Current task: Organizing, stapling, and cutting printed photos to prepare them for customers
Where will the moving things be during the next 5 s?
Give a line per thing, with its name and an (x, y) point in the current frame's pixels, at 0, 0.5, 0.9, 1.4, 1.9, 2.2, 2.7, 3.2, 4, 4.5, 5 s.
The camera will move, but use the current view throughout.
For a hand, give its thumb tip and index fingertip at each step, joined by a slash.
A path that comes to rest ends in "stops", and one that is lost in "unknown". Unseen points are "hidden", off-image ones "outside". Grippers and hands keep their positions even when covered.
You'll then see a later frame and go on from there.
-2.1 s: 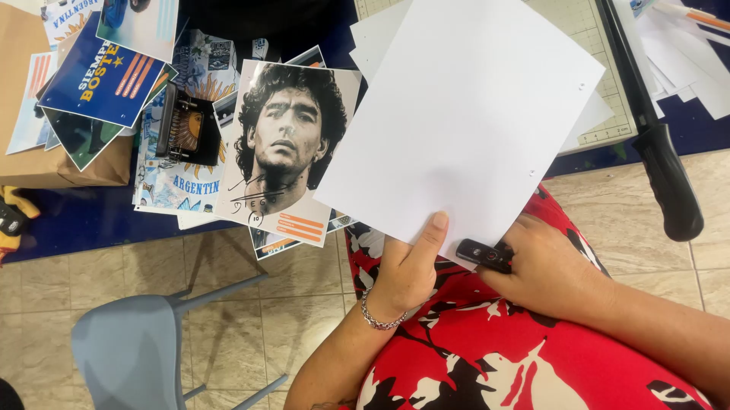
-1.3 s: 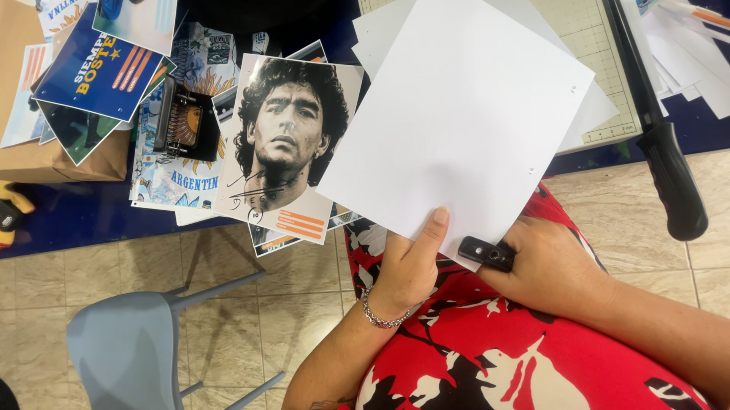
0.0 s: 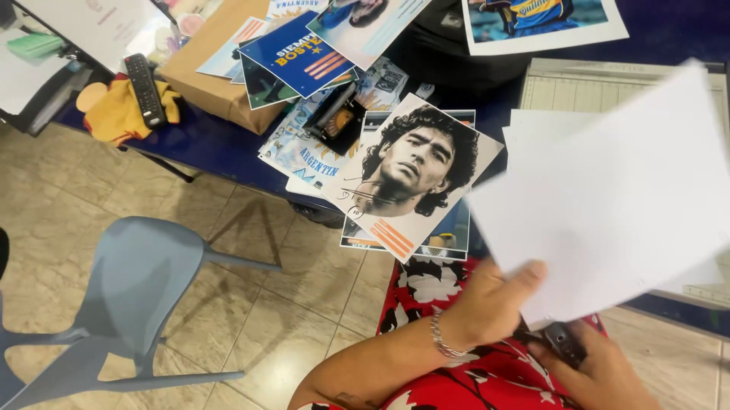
black handheld hole punch: (561, 342) (552, 344) (554, 346) (556, 340) (560, 341) (546, 337) (595, 328) (605, 334) (595, 329) (593, 328) (586, 326)
photo of seated footballer in blue, white back: (610, 205) (402, 168) (405, 163) stops
photo of footballer cupping his ears, white back: (536, 134) (536, 134) (536, 134) (536, 134) (629, 157) (497, 99) (495, 212) (500, 244) (498, 247) (495, 252) (489, 255)
left hand: (542, 269)/(561, 246) (387, 234)/(399, 200) (528, 176)/(507, 129) (543, 167)/(511, 135) (523, 110)/(513, 108) (452, 152)/(453, 141) (423, 256)/(430, 226) (435, 281)/(442, 259) (430, 278)/(434, 247) (429, 279)/(432, 250) (427, 282)/(428, 258)
right hand: (535, 353)/(544, 335) (527, 353)/(534, 314) (532, 357)/(538, 317) (529, 350)/(540, 312) (535, 353)/(548, 312) (519, 348)/(530, 310) (574, 341)/(573, 322) (582, 342)/(594, 354) (569, 334)/(592, 359) (568, 335)/(575, 340) (565, 330)/(583, 349)

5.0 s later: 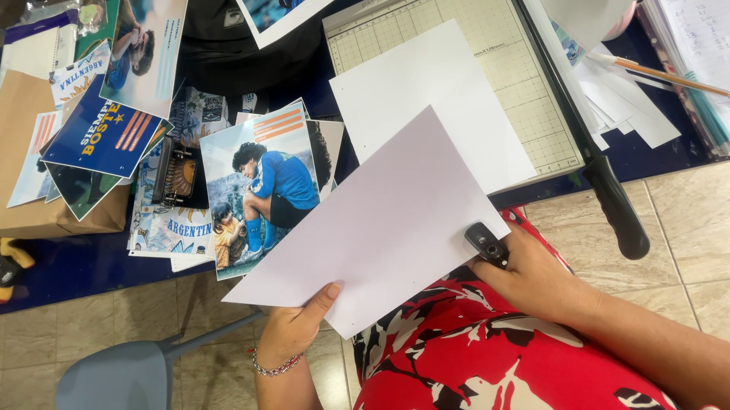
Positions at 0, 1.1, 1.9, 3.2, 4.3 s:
black handheld hole punch: (487, 245) (501, 242) (500, 243) (476, 255) (484, 257)
photo of footballer cupping his ears, white back: (376, 230) (384, 236) (386, 241) (422, 196) (425, 205)
left hand: (335, 288)/(330, 261) (345, 300)/(341, 269) (351, 318)/(347, 286) (385, 277)/(386, 245) (404, 292)/(402, 268)
right hand: (473, 258)/(494, 266) (484, 258)/(517, 262) (492, 256)/(518, 265) (468, 267)/(477, 259) (473, 265)/(496, 271)

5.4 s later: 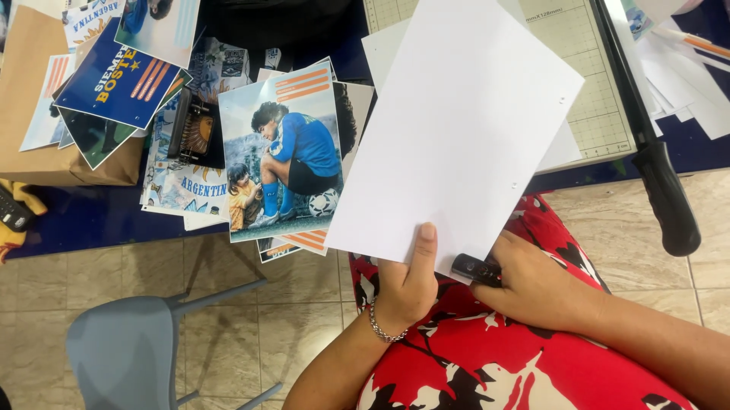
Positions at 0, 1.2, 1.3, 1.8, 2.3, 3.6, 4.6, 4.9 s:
black handheld hole punch: (477, 270) (476, 265) (478, 263) (484, 264) (488, 259) (491, 254) (509, 226) (515, 220)
photo of footballer cupping his ears, white back: (454, 139) (459, 136) (457, 136) (448, 142) (457, 139) (291, 147) stops
white photo sheet: (382, 51) (382, 51) (382, 51) (382, 51) (382, 51) (382, 51) (381, 144) (405, 156)
left hand: (431, 236)/(410, 197) (430, 235)/(424, 210) (431, 232)/(422, 205) (445, 243)/(443, 238) (448, 237)/(457, 217) (428, 46)/outside (326, 238)/(302, 213) (341, 242)/(321, 215)
right hand: (471, 286)/(479, 262) (470, 283)/(486, 266) (472, 280)/(488, 267) (473, 279)/(492, 266) (482, 271)/(492, 257) (479, 272)/(465, 232) (487, 247)/(489, 213) (491, 238)/(509, 246)

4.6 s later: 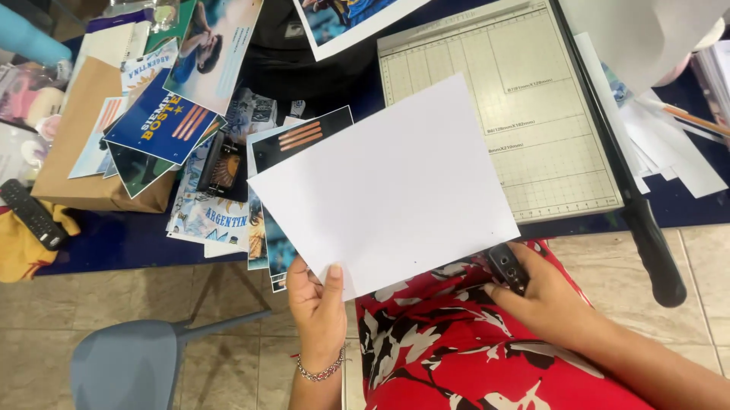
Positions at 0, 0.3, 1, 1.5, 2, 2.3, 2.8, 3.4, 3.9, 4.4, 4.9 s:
white photo sheet: (390, 188) (411, 199) (410, 204) (408, 212) (400, 225) (398, 225) (399, 228) (398, 233) (399, 238) stops
left hand: (336, 271)/(315, 247) (350, 276)/(333, 249) (352, 281)/(338, 257) (362, 297)/(349, 273) (356, 280)/(331, 245) (353, 282)/(338, 253) (358, 288)/(346, 260) (356, 291)/(342, 261) (359, 299)/(343, 267) (369, 312)/(351, 281) (360, 308)/(352, 274)
right hand: (488, 286)/(490, 254) (491, 278)/(508, 287) (493, 272)/(500, 260) (488, 275)/(504, 282) (496, 280)/(515, 272) (493, 279)/(501, 267) (491, 279)/(507, 272) (500, 283)/(516, 283) (493, 280)/(524, 292) (507, 282)/(524, 281) (493, 285)/(507, 272)

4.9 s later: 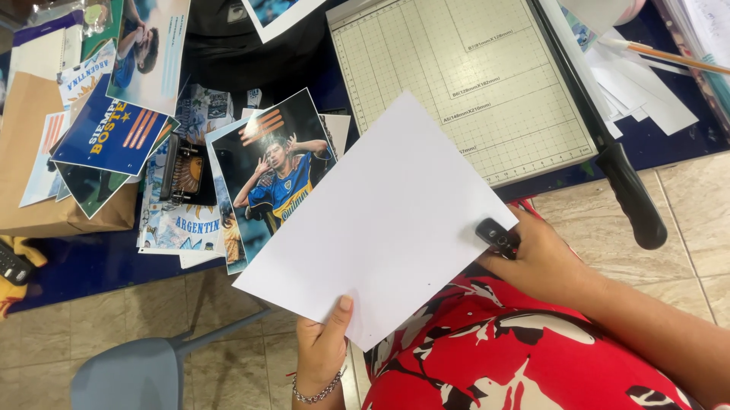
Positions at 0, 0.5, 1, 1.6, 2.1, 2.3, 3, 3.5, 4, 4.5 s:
black handheld hole punch: (497, 237) (475, 256) (475, 253) (476, 254) (478, 253) (480, 250) (478, 254) (466, 273) stops
white photo sheet: (379, 225) (400, 192) (412, 193) (421, 199) (423, 201) (422, 203) (412, 206) (400, 175) (410, 168) (414, 165)
left hand: (347, 299)/(335, 266) (377, 278)/(378, 254) (387, 278)/(383, 252) (395, 280)/(386, 250) (398, 284)/(387, 253) (409, 289)/(416, 297) (389, 276)/(388, 243) (382, 245)/(388, 222) (401, 237)/(405, 212) (411, 240)/(413, 215)
right hand: (480, 256)/(492, 242) (466, 272)/(470, 263) (471, 270)/(480, 261) (475, 268)/(490, 264) (475, 270)/(495, 267) (476, 267)/(486, 260) (472, 274)/(475, 255) (450, 299)/(455, 263) (453, 299)/(466, 278) (448, 297)/(464, 274)

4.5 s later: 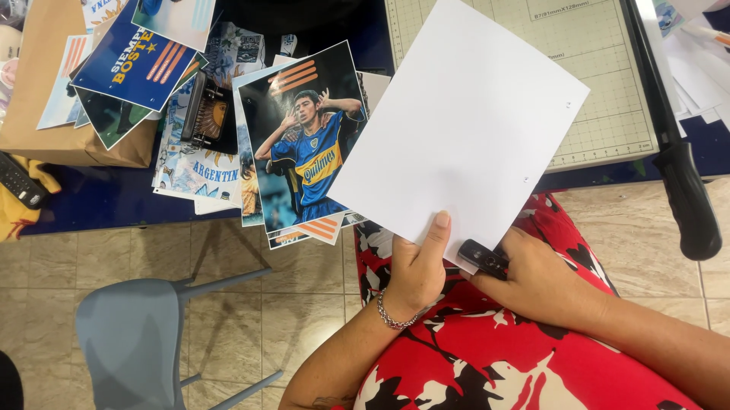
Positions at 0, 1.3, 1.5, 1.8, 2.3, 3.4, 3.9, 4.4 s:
black handheld hole punch: (484, 259) (493, 253) (492, 251) (482, 247) (470, 238) (470, 231) (471, 241) (473, 241)
white photo sheet: (459, 137) (477, 146) (477, 144) (472, 143) (456, 132) (463, 120) (453, 137) (452, 140)
left hand: (441, 215)/(447, 190) (474, 230)/(478, 218) (504, 265)/(481, 238) (514, 249)/(493, 246) (480, 238)/(484, 229) (475, 242)/(458, 210) (406, 216)/(413, 243) (410, 218)/(412, 245)
right hand: (467, 279)/(486, 259) (468, 271)/(487, 260) (476, 272)/(491, 247) (473, 268)/(499, 234) (499, 260)/(506, 245) (493, 255)/(483, 235) (482, 265)/(465, 227) (483, 256)/(469, 237)

